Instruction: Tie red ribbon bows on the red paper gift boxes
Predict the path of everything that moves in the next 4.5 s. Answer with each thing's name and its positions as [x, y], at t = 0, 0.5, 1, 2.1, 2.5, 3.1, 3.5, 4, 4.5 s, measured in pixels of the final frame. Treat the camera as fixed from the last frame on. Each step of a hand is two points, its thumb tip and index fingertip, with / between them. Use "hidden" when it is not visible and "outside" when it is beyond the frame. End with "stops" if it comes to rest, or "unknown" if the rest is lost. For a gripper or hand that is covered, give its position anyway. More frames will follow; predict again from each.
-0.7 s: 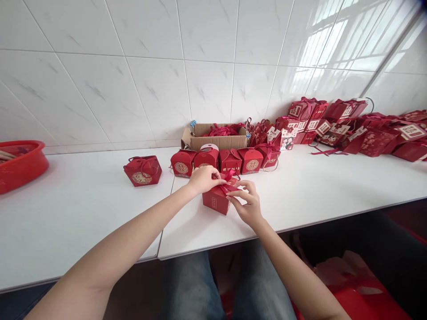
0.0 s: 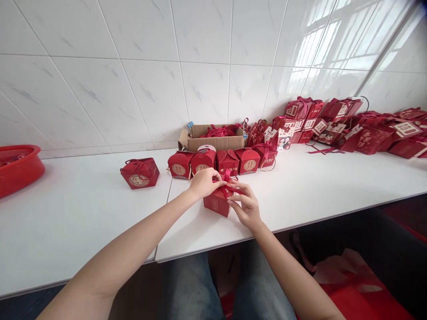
red gift box with ribbon bow: [220, 196] [220, 197] [220, 196] [217, 193] [215, 194] [214, 194] [214, 193] [245, 193] hidden
left hand: [227, 182]/[220, 184] [230, 182]/[220, 184] [219, 169]/[216, 173] [208, 178]/[206, 182] [206, 178]/[204, 183] [205, 177]/[204, 181] [194, 187]/[200, 179] [210, 193]/[209, 184] [210, 195]/[209, 187]
right hand: [231, 200]/[228, 202] [234, 201]/[229, 202] [257, 196]/[245, 182] [224, 180]/[216, 180] [225, 184]/[215, 186] [227, 183]/[214, 184] [234, 195]/[221, 169] [249, 200]/[248, 171] unknown

